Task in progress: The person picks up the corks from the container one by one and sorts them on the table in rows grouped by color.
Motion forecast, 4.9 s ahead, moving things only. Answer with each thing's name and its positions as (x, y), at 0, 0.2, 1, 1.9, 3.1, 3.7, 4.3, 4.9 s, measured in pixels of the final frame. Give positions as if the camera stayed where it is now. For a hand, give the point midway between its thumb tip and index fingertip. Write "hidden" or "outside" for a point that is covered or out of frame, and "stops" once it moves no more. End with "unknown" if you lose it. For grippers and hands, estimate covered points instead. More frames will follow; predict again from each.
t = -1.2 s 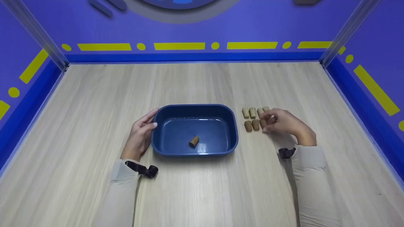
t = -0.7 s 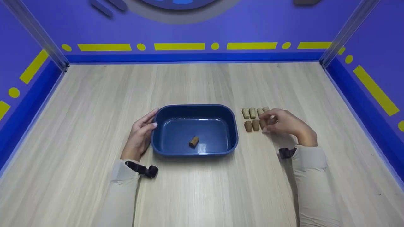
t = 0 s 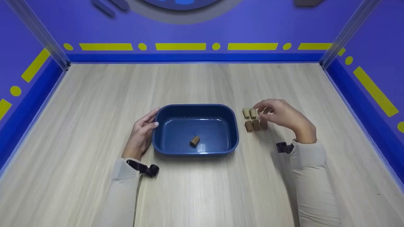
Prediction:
dark brown cork: (195, 141) (195, 141) (195, 141) (195, 141) (193, 140) (199, 123) (220, 115) (241, 110)
right hand: (259, 116) (255, 113) (217, 118) (196, 136) (194, 143) (199, 127) (221, 118) (243, 114)

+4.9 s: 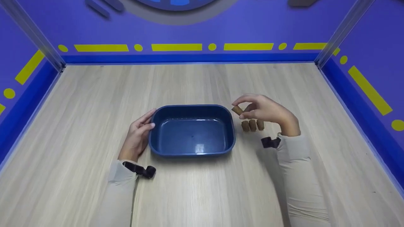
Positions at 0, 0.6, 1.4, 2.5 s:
dark brown cork: (237, 110) (252, 117) (265, 121) (268, 123)
right hand: (239, 114) (253, 120) (268, 123) (268, 127)

